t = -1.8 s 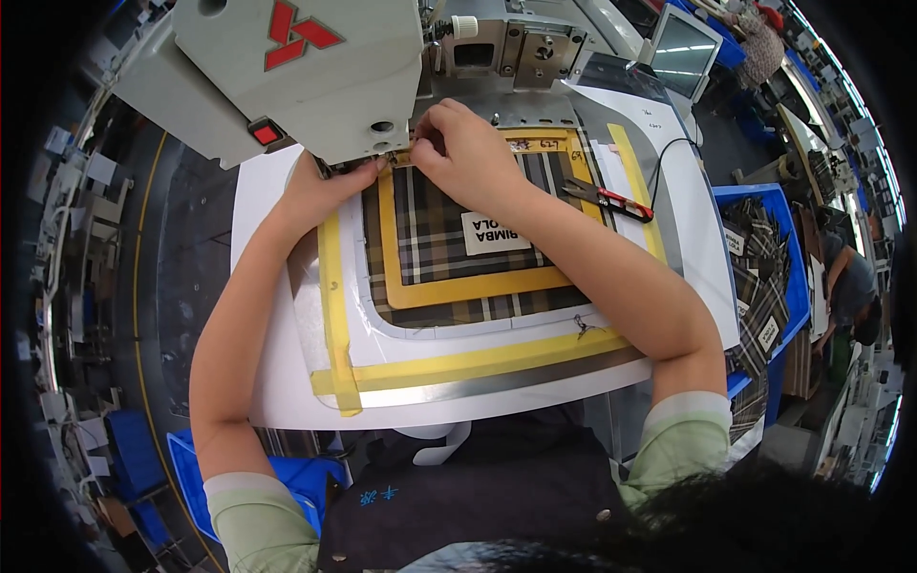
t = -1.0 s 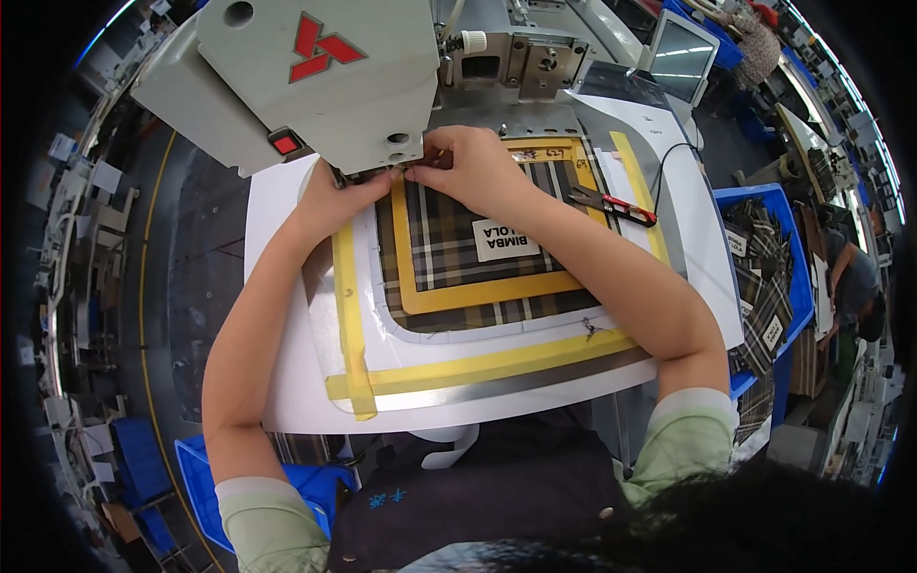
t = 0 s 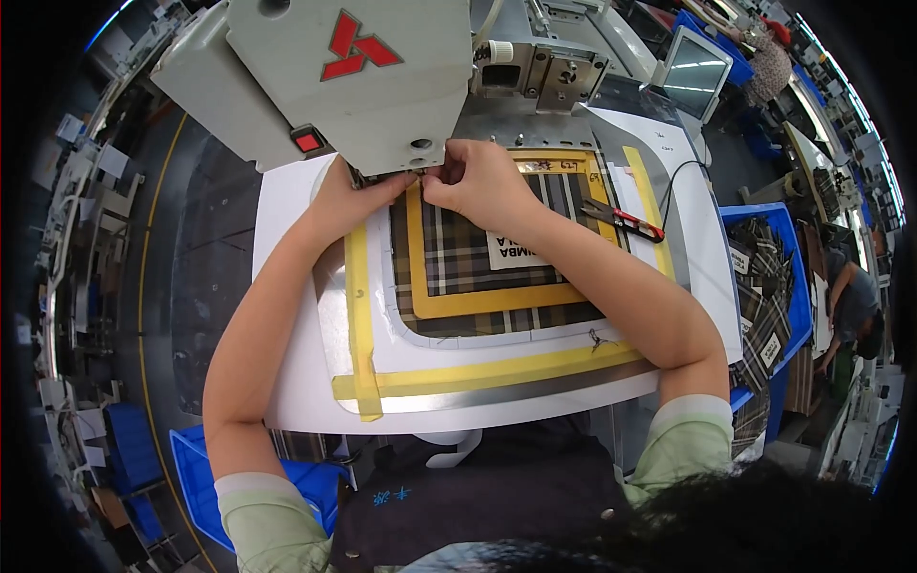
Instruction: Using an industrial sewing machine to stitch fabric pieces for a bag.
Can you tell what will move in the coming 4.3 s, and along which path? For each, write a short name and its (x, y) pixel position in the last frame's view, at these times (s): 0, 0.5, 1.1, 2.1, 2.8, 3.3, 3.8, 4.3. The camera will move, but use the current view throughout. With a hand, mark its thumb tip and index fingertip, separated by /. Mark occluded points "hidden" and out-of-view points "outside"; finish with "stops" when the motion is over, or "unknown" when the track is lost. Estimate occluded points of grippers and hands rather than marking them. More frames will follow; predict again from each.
left hand: (410, 177)/(403, 152) (413, 192)/(418, 185) (417, 176)/(418, 177) (413, 238)/(409, 232) (410, 227)/(422, 212) (413, 246)/(416, 235) (403, 245)/(406, 237) (398, 243)/(401, 237)
right hand: (427, 183)/(437, 177) (439, 198)/(447, 194) (432, 199)/(436, 194) (435, 199)/(431, 195) (439, 248)/(448, 244) (518, 183)/(529, 184) (678, 150)/(677, 143) (676, 141)/(675, 134)

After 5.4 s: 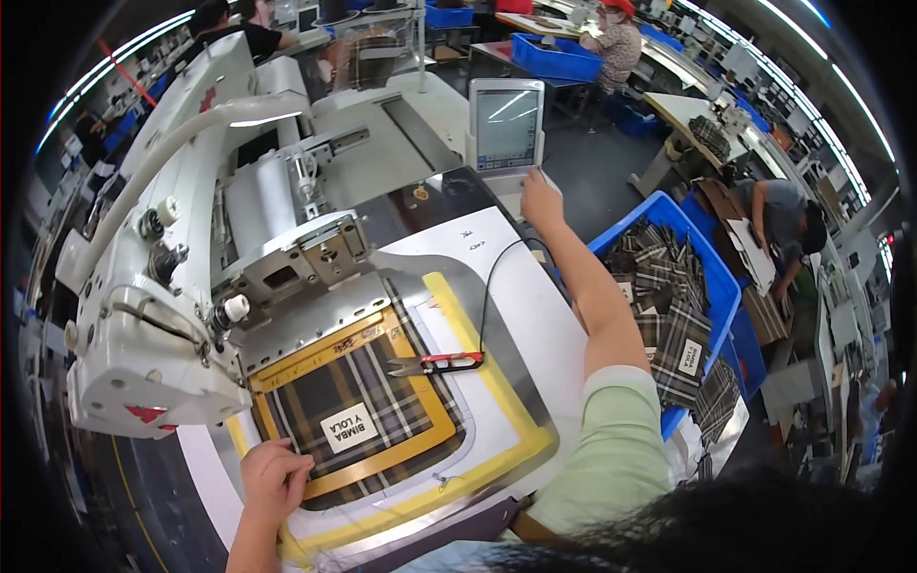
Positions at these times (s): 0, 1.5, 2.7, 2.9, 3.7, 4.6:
red-handled thread snips: (440, 364) (321, 417) (453, 333) stops
left hand: (307, 462)/(306, 462) (302, 437)/(302, 435) (308, 430)/(307, 430) (313, 434)/(310, 433) (305, 435)/(305, 433) (271, 395)/(273, 396)
right hand: (528, 191)/(524, 182) (339, 413)/(341, 397) (322, 428)/(303, 416) (319, 420)/(306, 415) (314, 420)/(304, 418) (302, 390)/(299, 386)

